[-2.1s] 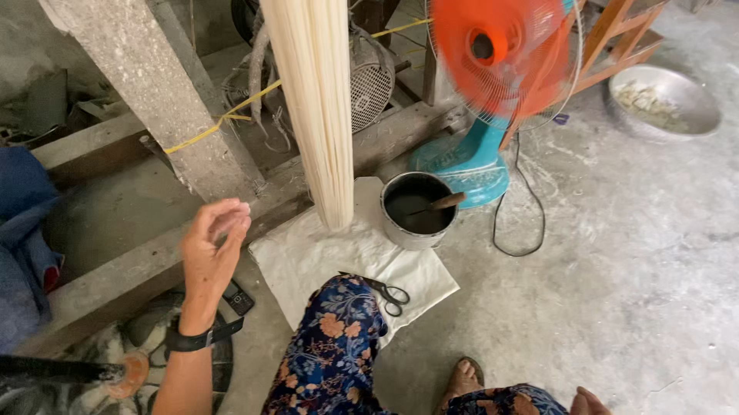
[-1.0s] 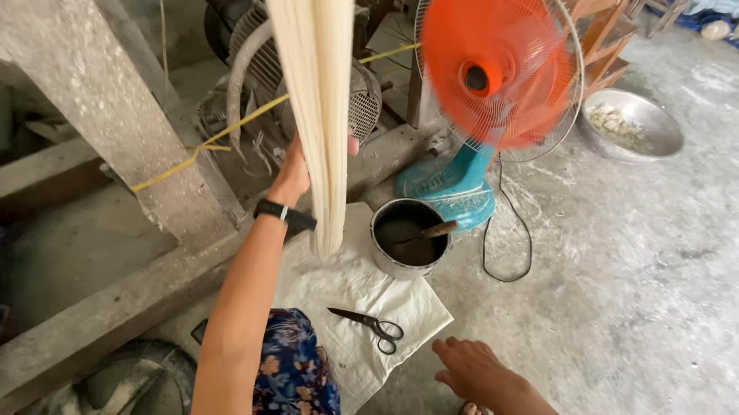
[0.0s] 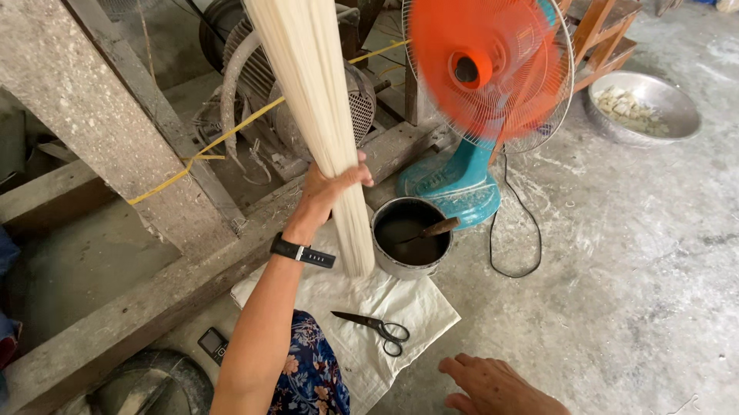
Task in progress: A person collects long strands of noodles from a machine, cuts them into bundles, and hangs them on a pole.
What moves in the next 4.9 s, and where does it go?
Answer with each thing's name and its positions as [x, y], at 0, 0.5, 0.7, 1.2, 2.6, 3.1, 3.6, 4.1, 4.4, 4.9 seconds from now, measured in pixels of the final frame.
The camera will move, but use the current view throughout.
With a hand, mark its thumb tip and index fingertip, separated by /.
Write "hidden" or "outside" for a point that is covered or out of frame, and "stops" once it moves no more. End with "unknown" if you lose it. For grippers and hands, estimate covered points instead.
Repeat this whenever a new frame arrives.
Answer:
bundle of pale noodles: [327, 141] [319, 148] [324, 159] [326, 162] [339, 163] [342, 169] [344, 167] stops
left hand: [368, 175]/[366, 163] [350, 160]/[348, 155] [354, 160]/[350, 152] [355, 163]/[354, 155] [361, 157]/[359, 156] stops
right hand: [451, 405]/[444, 382] [456, 407]/[448, 383] [457, 410]/[448, 384] [460, 412]/[450, 384] outside/[447, 388] outside/[446, 389] outside/[447, 392] outside/[447, 395] stops

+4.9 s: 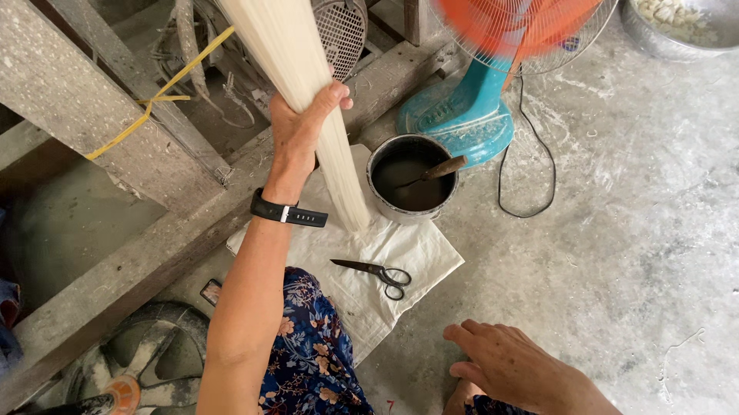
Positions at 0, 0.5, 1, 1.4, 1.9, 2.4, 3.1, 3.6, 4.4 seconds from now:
black scissors: [378, 271] [378, 271] [378, 271] [378, 271] [378, 271] [369, 272] [417, 249] [336, 152] [318, 169]
bundle of pale noodles: [318, 106] [319, 110] [320, 116] [308, 119] [277, 129] [250, 126] [279, 107] [293, 109] [288, 125]
left hand: [343, 91]/[342, 88] [348, 94]/[347, 91] [350, 96]/[348, 84] [332, 102]/[328, 88] [281, 99]/[280, 92] [289, 135]/[290, 126] [309, 161]/[305, 148] [315, 184]/[317, 168] [305, 206]/[302, 208]
right hand: [454, 375]/[446, 346] [454, 375]/[445, 345] [459, 370]/[451, 345] [471, 352]/[468, 340] [419, 303]/[423, 294] [383, 293]/[387, 281] [417, 279]/[424, 254] [378, 219]/[384, 136] [360, 193]/[375, 156]

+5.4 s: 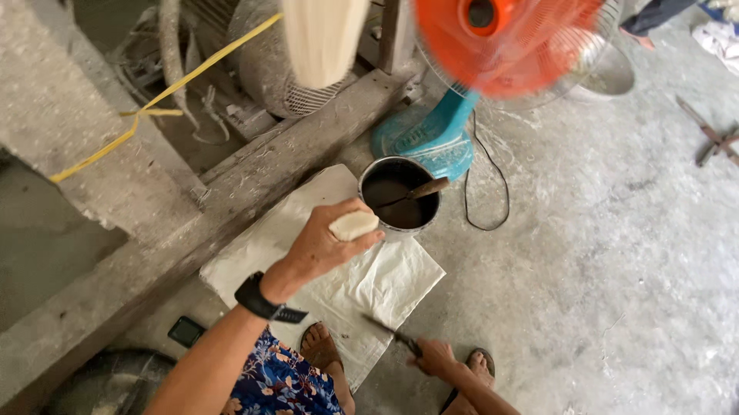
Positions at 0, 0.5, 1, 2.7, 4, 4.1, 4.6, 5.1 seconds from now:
black scissors: [400, 338] [397, 367] stops
bundle of pale noodles: [353, 226] [515, 285] outside hidden hidden hidden hidden hidden
left hand: [384, 244]/[375, 237] [559, 308]/[559, 297] outside outside outside outside outside outside
right hand: [405, 363]/[416, 356] [480, 313]/[490, 279] outside unknown

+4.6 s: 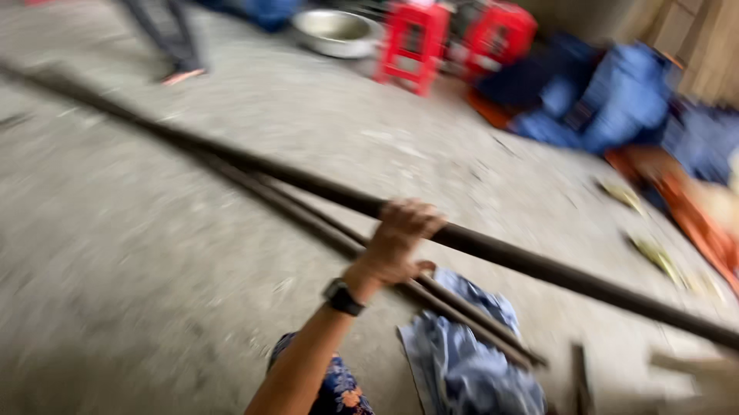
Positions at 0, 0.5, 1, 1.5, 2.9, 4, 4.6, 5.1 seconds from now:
left hand: [431, 273]/[444, 223] [167, 365]/[155, 344] unknown

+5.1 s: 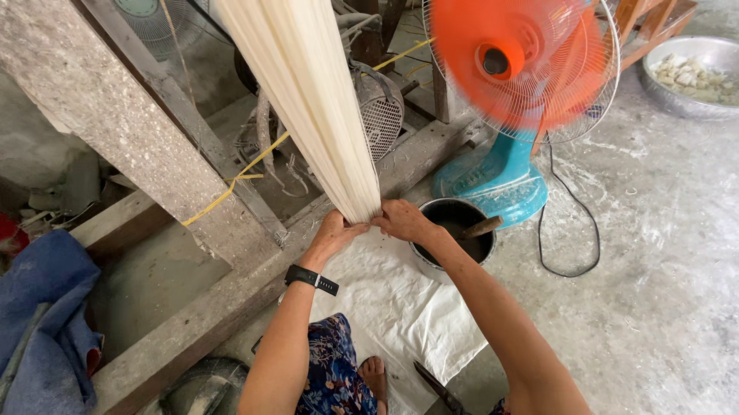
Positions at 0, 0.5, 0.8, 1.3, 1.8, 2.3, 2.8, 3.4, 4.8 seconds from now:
bundle of pale noodles: [314, 113] [315, 116] [309, 120] [316, 124] [312, 127] [312, 129] [317, 134] [323, 140] [329, 155]
left hand: [372, 231]/[366, 216] [373, 232]/[366, 218] [372, 233]/[365, 216] [374, 236]/[367, 216] [375, 240]/[367, 209] [375, 240]/[371, 221] [376, 243]/[369, 220] [374, 246]/[370, 224] [378, 250]/[374, 221]
right hand: [368, 227]/[381, 227] [369, 228]/[382, 229] [368, 229]/[382, 229] [369, 230]/[382, 228] [369, 232]/[383, 229] [371, 236]/[384, 233] [373, 238]/[385, 235] [375, 241]/[386, 238] [375, 249]/[392, 244]

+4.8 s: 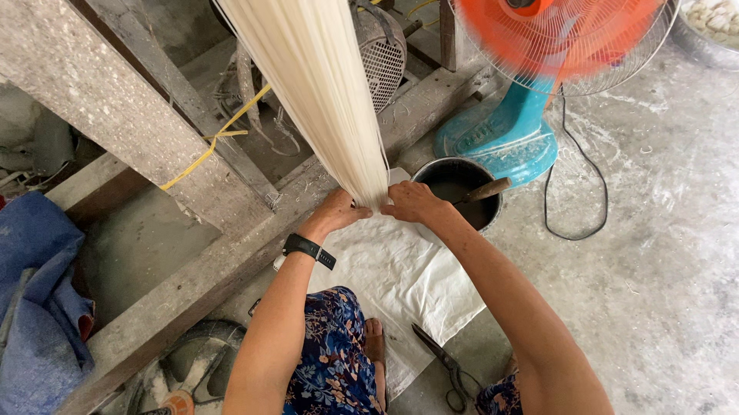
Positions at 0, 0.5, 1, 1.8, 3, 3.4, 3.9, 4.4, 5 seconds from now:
bundle of pale noodles: [321, 106] [324, 114] [328, 123] [337, 125] [339, 139] [350, 144] [331, 137] stops
left hand: [376, 213]/[372, 182] [374, 215]/[371, 189] [379, 216]/[373, 182] [378, 223]/[373, 200] [374, 231]/[371, 212] [380, 234]/[374, 221] [379, 235]/[374, 217] [377, 238]/[372, 224] [377, 238]/[374, 226]
right hand: [373, 212]/[391, 206] [386, 220]/[393, 209] [391, 228]/[396, 216] [396, 230]/[400, 219] [401, 233]/[410, 227] [421, 228]/[428, 223] [415, 230]/[417, 217] [420, 227]/[422, 219] [419, 224]/[422, 222]

